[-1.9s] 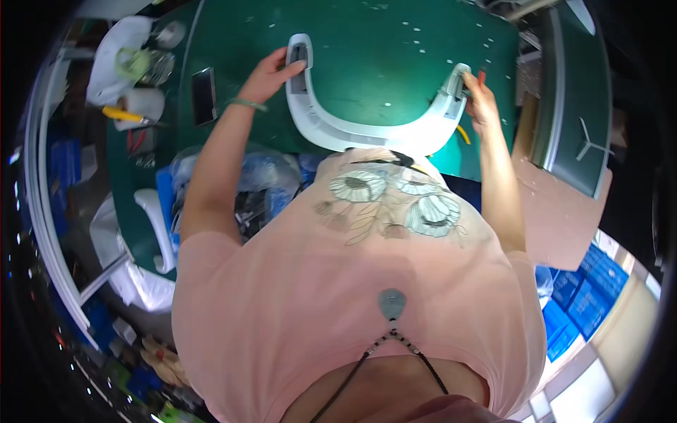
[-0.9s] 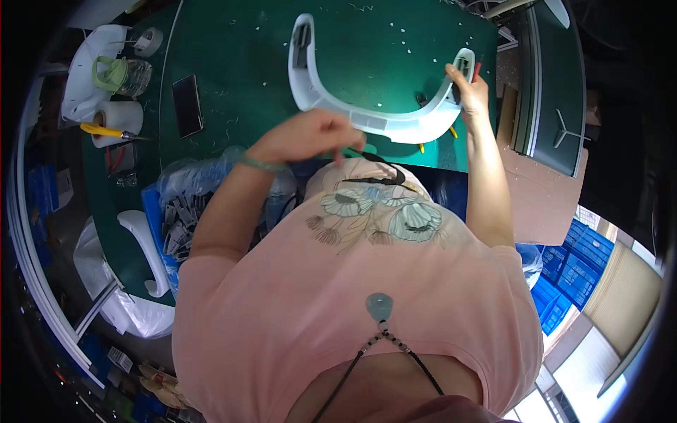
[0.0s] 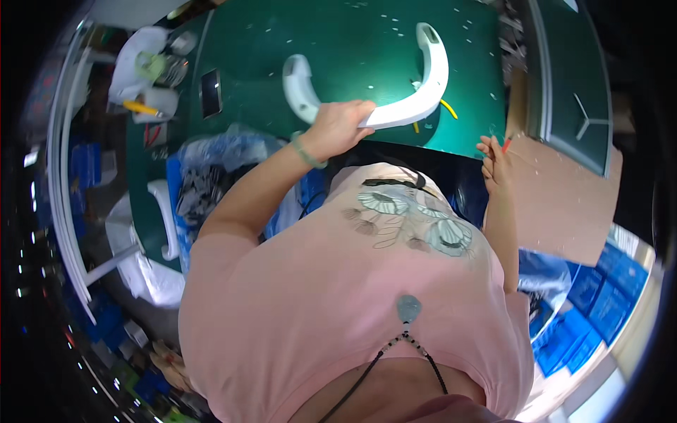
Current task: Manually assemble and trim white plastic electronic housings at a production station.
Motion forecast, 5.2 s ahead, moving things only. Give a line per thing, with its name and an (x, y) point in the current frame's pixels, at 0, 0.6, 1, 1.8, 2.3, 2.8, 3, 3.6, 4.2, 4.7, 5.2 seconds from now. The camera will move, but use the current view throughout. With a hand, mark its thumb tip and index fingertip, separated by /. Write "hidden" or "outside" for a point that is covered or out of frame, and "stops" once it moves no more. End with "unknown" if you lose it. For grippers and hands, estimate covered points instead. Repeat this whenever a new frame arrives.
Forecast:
white U-shaped plastic housing: (376, 116) (392, 139) (448, 167) (499, 198) (490, 194) (491, 202) (492, 192) (346, 137) (255, 126) (256, 116) (264, 111)
red craft knife: (506, 146) (527, 96) (524, 80) (528, 50) (539, 68) (543, 75) (526, 73) (361, 63) (367, 72) (371, 79) (371, 79)
left hand: (370, 130)/(366, 115) (382, 150)/(394, 134) (432, 165)/(451, 154) (497, 211)/(513, 205) (498, 228)/(514, 215) (497, 246)/(516, 225) (502, 217)/(526, 180) (269, 124)/(265, 110) (236, 118)/(222, 120) (249, 108)/(246, 105) (257, 105)/(250, 102)
right hand: (492, 135)/(480, 136) (515, 86)/(499, 86) (518, 67)/(493, 54) (503, 37)/(492, 26) (533, 61)/(497, 45) (529, 76)/(498, 48) (499, 60)/(478, 51) (355, 66)/(361, 65) (194, 70)/(197, 67) (199, 99)/(207, 89) (202, 91)/(209, 82)

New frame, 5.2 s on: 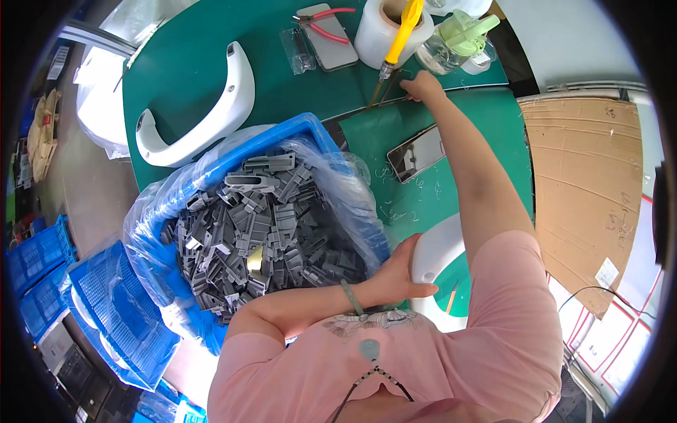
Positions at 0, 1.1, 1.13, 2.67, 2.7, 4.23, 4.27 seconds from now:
white U-shaped plastic housing: (423, 291) (433, 301) (437, 308) (445, 408) (445, 407) (440, 365) (437, 357)
thin long-handled brush: hidden (527, 184) (534, 205) (479, 357) (487, 355) stops
left hand: (430, 287)/(418, 234) (446, 275)/(432, 211) (448, 279)/(434, 213) (455, 370)/(478, 335) (455, 368)/(478, 334) (451, 305)/(455, 279) (447, 297)/(450, 272)
right hand: (394, 85)/(406, 90) (531, 185)/(522, 183) (540, 213)/(530, 212) (479, 367)/(472, 372) (479, 367)/(472, 372) (482, 362)/(472, 361) (477, 365)/(466, 364)

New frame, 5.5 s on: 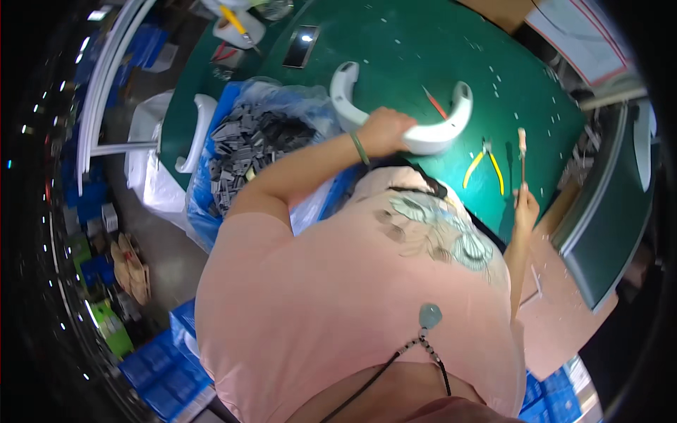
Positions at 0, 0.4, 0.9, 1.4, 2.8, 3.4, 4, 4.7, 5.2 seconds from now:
white U-shaped plastic housing: (394, 135) (320, 88) (198, 140) (196, 128) stops
white U-shaped plastic housing: hidden hidden hidden hidden (453, 76) (397, 80) (440, 87) (473, 103) (464, 110)
yellow-handled cutters: (486, 162) (486, 162) (486, 162) (486, 162) (486, 162) (480, 171) (493, 211) (530, 170) (526, 160)
thin long-handled brush: (523, 167) (536, 141) (515, 126) (509, 157) (514, 153) stops
left hand: (408, 146)/(414, 128) (363, 90)/(359, 69) (204, 138)/(195, 130) (267, 61)/(252, 50) (458, 64)/(457, 63) (391, 47)/(398, 43) (433, 44)/(442, 39) (469, 36)/(486, 45) (453, 35)/(472, 42)
right hand: (524, 181)/(514, 192) (537, 157)/(529, 166) (520, 143)/(515, 156) (517, 174)/(520, 176) (547, 202)/(557, 196) (495, 176)/(502, 177) (476, 213)/(480, 201) (498, 186)/(492, 176) (497, 191)/(493, 181)

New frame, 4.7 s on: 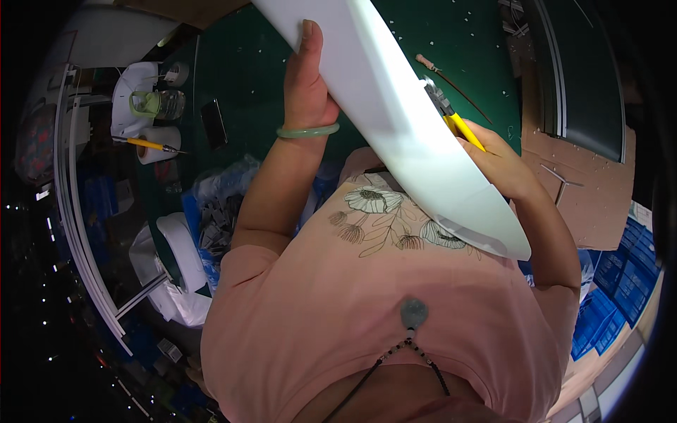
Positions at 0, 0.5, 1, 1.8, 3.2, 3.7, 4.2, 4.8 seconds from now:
white U-shaped plastic housing: (365, 79) (365, 91) (363, 93) (396, 77) (284, 108) (281, 113) (329, 83) (397, 85)
red craft knife: (363, 94) (363, 94) (363, 94) (363, 94) (363, 94) (351, 92) (437, 37) (445, 75)
yellow-handled cutters: (453, 118) (435, 117) (420, 115) (384, 19) (498, 80) (488, 95) stops
left hand: (305, 27)/(335, 13) (295, 36)/(324, 21) (301, 23)/(333, 9) (356, 36)/(383, 33) (286, 91)/(272, 90) (337, 152)/(340, 126) (293, 43)/(291, 20) (369, 29)/(376, 6)
right hand: (449, 135)/(439, 125) (451, 140)/(444, 129) (451, 141)/(444, 132) (426, 44)/(421, 34) (461, 72)/(475, 57) (359, 96)/(361, 87) (435, 49)/(422, 45) (437, 77)/(438, 63)

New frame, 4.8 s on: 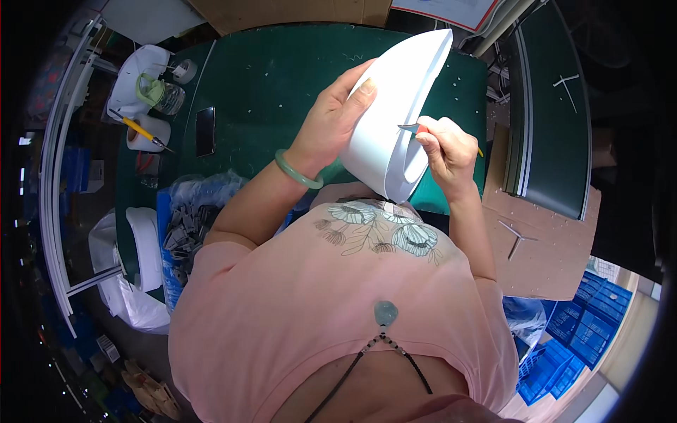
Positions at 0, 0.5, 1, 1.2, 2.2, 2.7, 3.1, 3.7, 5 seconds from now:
white U-shaped plastic housing: (383, 132) (380, 139) (370, 137) (373, 143) (366, 142) (401, 82) (375, 118) (293, 158) (229, 216)
red craft knife: (423, 129) (500, 72) (415, 132) (425, 122) (413, 147) (477, 33) (413, 98) (471, 134) (449, 97)
left hand: (373, 82)/(382, 62) (375, 93)/(381, 69) (360, 91)/(367, 70) (363, 102)/(369, 77) (349, 102)/(356, 76) (370, 116)/(381, 102) (338, 74)/(362, 93) (219, 91)/(287, 70) (402, 170)/(416, 133)
right hand: (416, 130)/(419, 119) (500, 66)/(492, 66) (407, 138)/(410, 126) (419, 125)/(422, 112) (400, 154)/(408, 139) (456, 33)/(438, 41) (413, 105)/(420, 99) (470, 127)/(442, 126) (451, 99)/(447, 92)

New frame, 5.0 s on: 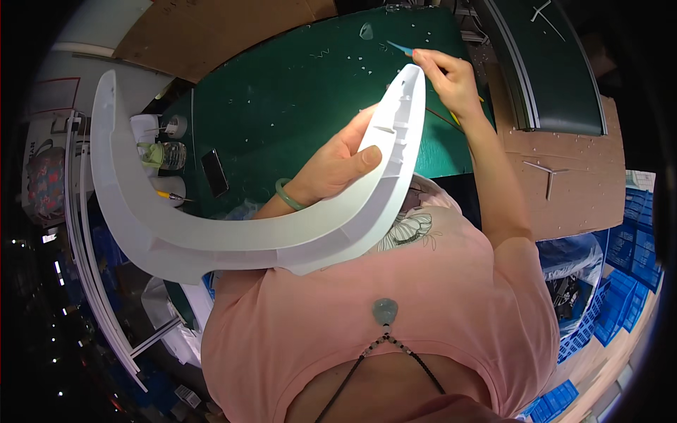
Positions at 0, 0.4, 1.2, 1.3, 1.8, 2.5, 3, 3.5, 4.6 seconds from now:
white U-shaped plastic housing: (238, 243) (232, 252) (223, 272) (226, 276) (232, 288) (223, 264) (221, 261) (219, 262) (228, 253)
red craft knife: (417, 55) (411, 89) (419, 73) (413, 91) (437, 59) (409, 83) (409, 74) (409, 75) (404, 108)
left hand: (382, 145)/(391, 103) (353, 122)/(361, 88) (363, 135)/(364, 96) (362, 135)/(365, 97) (368, 138)/(366, 97) (365, 129)/(367, 90) (366, 130)/(365, 91) (364, 132)/(366, 90) (361, 136)/(371, 102)
right hand: (417, 56)/(413, 51) (413, 88)/(409, 77) (420, 78)/(417, 67) (413, 96)/(411, 82) (436, 57)/(436, 52) (405, 89)/(402, 76) (409, 78)/(407, 69) (409, 79)/(407, 70) (400, 115)/(398, 102)

